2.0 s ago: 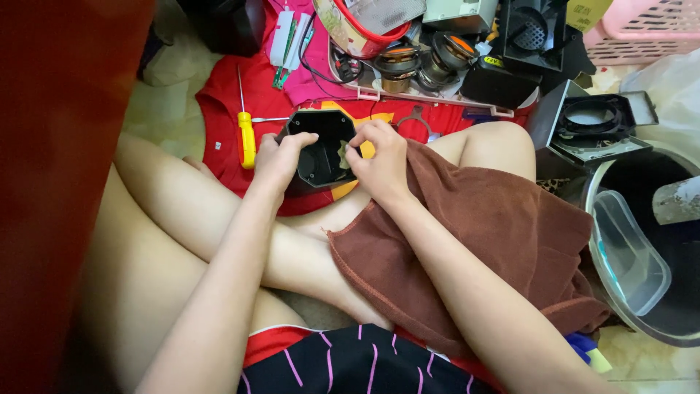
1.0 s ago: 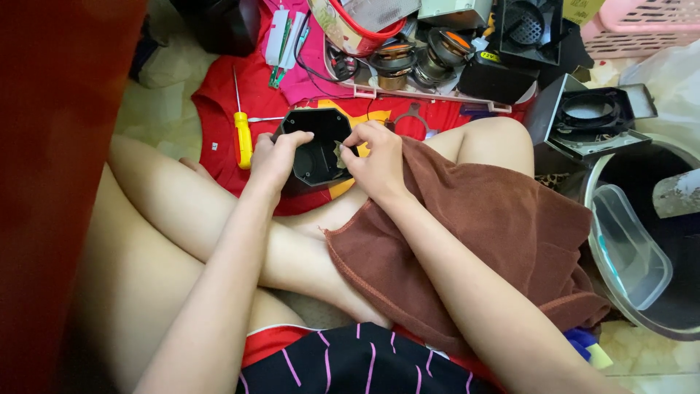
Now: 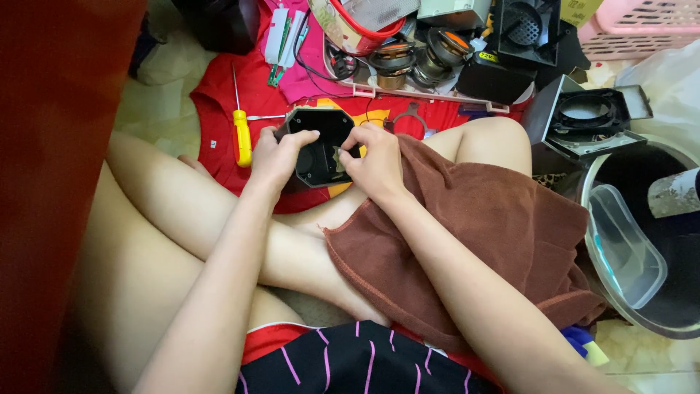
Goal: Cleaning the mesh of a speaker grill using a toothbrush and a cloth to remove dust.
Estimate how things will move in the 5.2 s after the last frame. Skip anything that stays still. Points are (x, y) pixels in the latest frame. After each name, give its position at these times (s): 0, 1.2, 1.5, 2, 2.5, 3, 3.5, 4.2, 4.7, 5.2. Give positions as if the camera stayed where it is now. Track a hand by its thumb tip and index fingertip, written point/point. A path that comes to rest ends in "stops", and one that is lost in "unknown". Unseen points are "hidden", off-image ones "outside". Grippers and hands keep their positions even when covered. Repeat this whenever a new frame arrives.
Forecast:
small beige cleaning cloth: (339, 162) (339, 164) (338, 164) (339, 163) (341, 148) (340, 136) (340, 141) (339, 141) hidden hidden
left hand: (318, 133)/(289, 132) (322, 134)/(287, 129) (322, 133)/(287, 128) (325, 134)/(285, 124) (326, 136)/(286, 123) (330, 137)/(289, 120) (332, 140)/(292, 120) (334, 122)/(296, 115) (325, 114)/(295, 117) (325, 113)/(293, 116)
right hand: (342, 155)/(345, 151) (341, 158)/(343, 154) (340, 156)/(342, 154) (341, 156)/(344, 152) (346, 144)/(347, 141) (346, 134)/(347, 135) (343, 137)/(346, 135) (352, 132)/(340, 124) (317, 178)/(317, 190) (315, 171)/(319, 192)

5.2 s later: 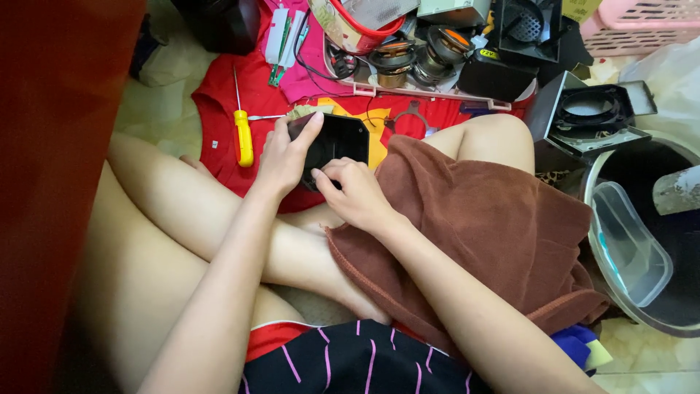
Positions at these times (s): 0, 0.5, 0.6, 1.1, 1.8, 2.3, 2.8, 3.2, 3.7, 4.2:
right hand: (316, 172)/(321, 193) (322, 165)/(328, 192) (316, 170)/(328, 195) (319, 169)/(321, 195) (324, 161)/(326, 193) (328, 153)/(322, 196) (323, 160)/(323, 194) (313, 167)/(337, 198) (309, 171)/(332, 207) (314, 162)/(336, 208)

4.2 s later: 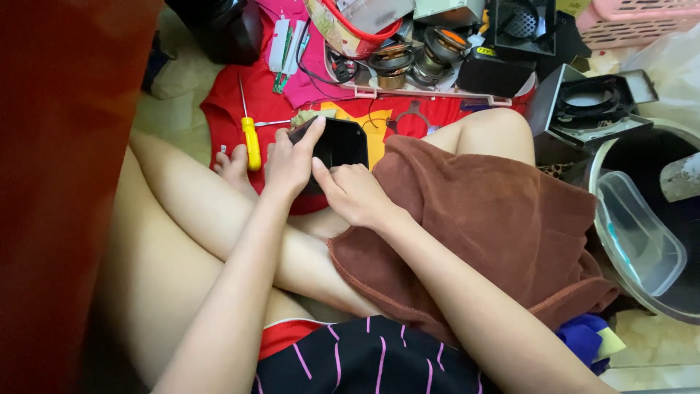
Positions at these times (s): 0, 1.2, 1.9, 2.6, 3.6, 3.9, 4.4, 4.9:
left hand: (325, 121)/(290, 133) (310, 116)/(304, 122) stops
right hand: (316, 162)/(339, 207) (329, 193)/(315, 190) (318, 192)/(310, 198) (323, 196)/(313, 194) (318, 196)/(304, 184) (324, 193)/(307, 184) (319, 190)/(302, 184) (313, 183)/(298, 173)

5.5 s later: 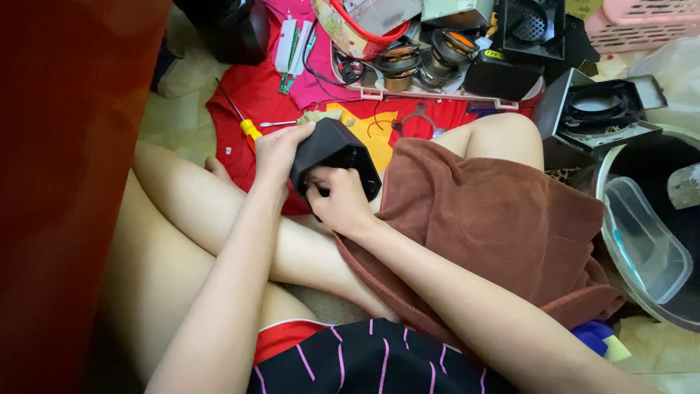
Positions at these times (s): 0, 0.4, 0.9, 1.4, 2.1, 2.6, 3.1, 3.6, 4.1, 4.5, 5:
right hand: (310, 187)/(299, 180) (312, 187)/(300, 180) (314, 186)/(304, 181) (313, 187)/(302, 184) (312, 184)/(299, 179) (318, 173)/(309, 166) (317, 170)/(307, 166) (317, 174)/(306, 168) (310, 183)/(298, 178) stops

